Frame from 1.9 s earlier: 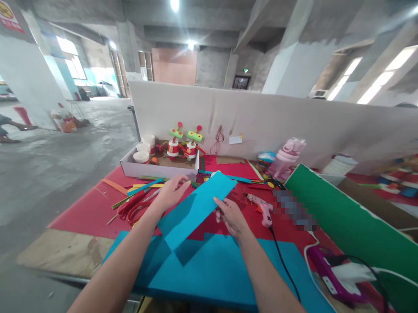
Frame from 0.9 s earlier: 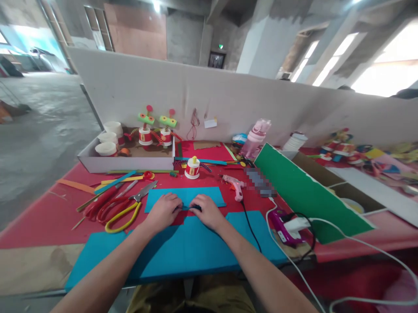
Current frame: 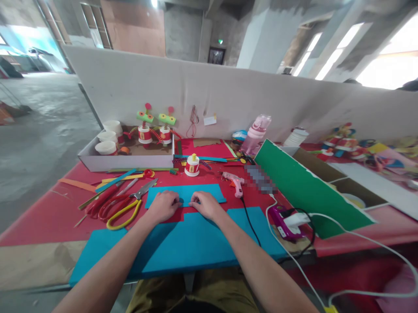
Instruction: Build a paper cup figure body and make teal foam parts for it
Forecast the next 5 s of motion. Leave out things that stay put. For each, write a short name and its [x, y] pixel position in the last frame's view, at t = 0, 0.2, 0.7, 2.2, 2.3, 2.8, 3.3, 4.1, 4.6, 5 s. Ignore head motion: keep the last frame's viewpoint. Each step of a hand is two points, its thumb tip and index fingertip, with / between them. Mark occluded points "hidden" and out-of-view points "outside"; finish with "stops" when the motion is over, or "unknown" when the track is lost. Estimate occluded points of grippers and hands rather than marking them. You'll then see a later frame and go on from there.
teal foam strip: [186, 195] [187, 195] [186, 194] [185, 195] [184, 194] [184, 194] [184, 194] [178, 198] [189, 192] [189, 192]
left hand: [180, 203]/[177, 206] [180, 203]/[177, 206] [178, 206]/[187, 207] [177, 208]/[189, 207] [177, 208]/[189, 207] [176, 206]/[189, 207] [178, 207]/[190, 207] [182, 214]/[188, 208] [172, 210]/[180, 205] [173, 214]/[183, 200]
right hand: [189, 204]/[191, 203] [189, 204]/[191, 204] [189, 204]/[191, 204] [192, 221]/[190, 205] [192, 221]/[190, 205] [203, 218]/[198, 205] [218, 213]/[215, 201] [197, 208]/[191, 200] [190, 208]/[184, 202] [191, 209]/[182, 202]

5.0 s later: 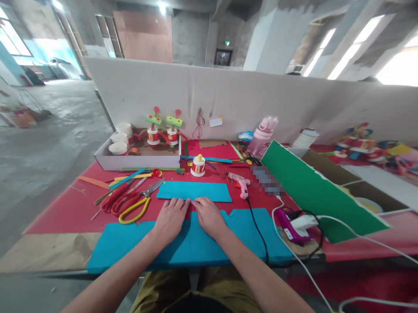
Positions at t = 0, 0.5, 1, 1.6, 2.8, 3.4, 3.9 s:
teal foam strip: [194, 191] [194, 191] [194, 191] [194, 191] [194, 191] [194, 191] [217, 201]
left hand: [180, 212]/[190, 199] [174, 210]/[181, 199] [154, 212]/[161, 198] [191, 215]/[193, 201] [160, 211]/[166, 200] [162, 201]/[164, 204] [189, 237]/[190, 234]
right hand: [197, 208]/[189, 200] [198, 209]/[190, 200] [198, 208]/[190, 201] [197, 209]/[191, 202] [193, 214]/[191, 199] [224, 208]/[225, 195] [211, 202]/[208, 197]

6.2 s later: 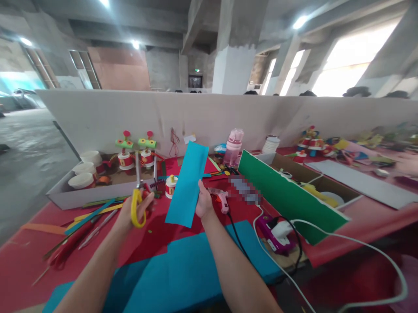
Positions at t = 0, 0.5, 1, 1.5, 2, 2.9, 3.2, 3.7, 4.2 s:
teal foam strip: [187, 184] [181, 178] [193, 164] [213, 156] [201, 158] [191, 169] [191, 169] [192, 166] [190, 169]
yellow-handled scissors: [138, 197] [155, 204] [155, 206] [162, 219] stops
left hand: [158, 198]/[150, 204] [166, 209]/[159, 208] [160, 209]/[160, 206] [155, 220]/[155, 219] [162, 220]/[159, 222] stops
right hand: [198, 180]/[188, 178] [182, 192]/[181, 180] [190, 186]/[199, 169] [203, 177]/[217, 163] [195, 180]/[207, 163] [190, 183]/[201, 165] stops

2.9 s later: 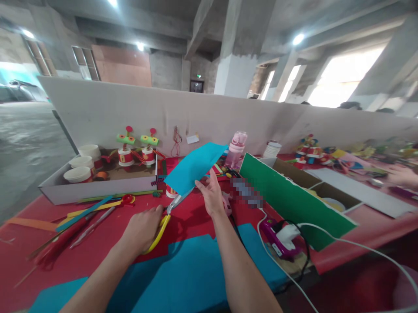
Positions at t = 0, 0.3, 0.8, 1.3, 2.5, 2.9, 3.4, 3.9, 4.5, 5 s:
left hand: [166, 218]/[161, 218] [166, 218]/[160, 218] [165, 218]/[160, 218] [165, 219]/[160, 219] [160, 219]/[160, 217] stops

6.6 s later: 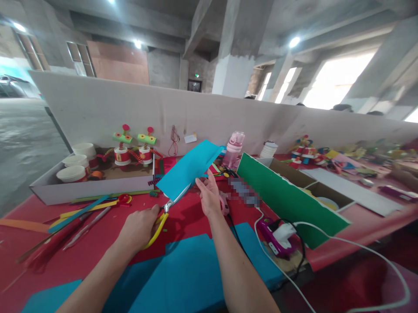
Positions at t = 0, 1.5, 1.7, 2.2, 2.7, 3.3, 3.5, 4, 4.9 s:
teal foam strip: [191, 169] [191, 168] [191, 168] [190, 169] [188, 168] [188, 169] [189, 173] [193, 169] [186, 176]
right hand: [198, 178]/[207, 165] [195, 179]/[202, 165] [195, 179]/[202, 165] [196, 180]/[204, 165] [193, 182]/[199, 166] [192, 182]/[199, 167] [197, 179]/[203, 166] [200, 177]/[208, 165] [196, 180]/[198, 173]

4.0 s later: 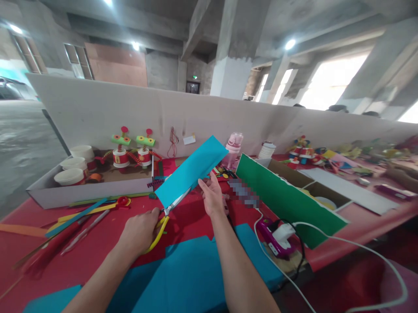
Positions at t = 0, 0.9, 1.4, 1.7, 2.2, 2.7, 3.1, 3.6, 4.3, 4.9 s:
teal foam strip: [192, 170] [185, 178] [182, 180] [184, 178] [188, 176] [190, 175] [192, 174] [188, 174] stops
right hand: [200, 179]/[207, 166] [195, 181]/[197, 175] [195, 183]/[200, 180] [194, 181]/[195, 175] [196, 181]/[197, 175] [198, 180]/[199, 174] [201, 179]/[203, 175] [196, 181]/[197, 176] stops

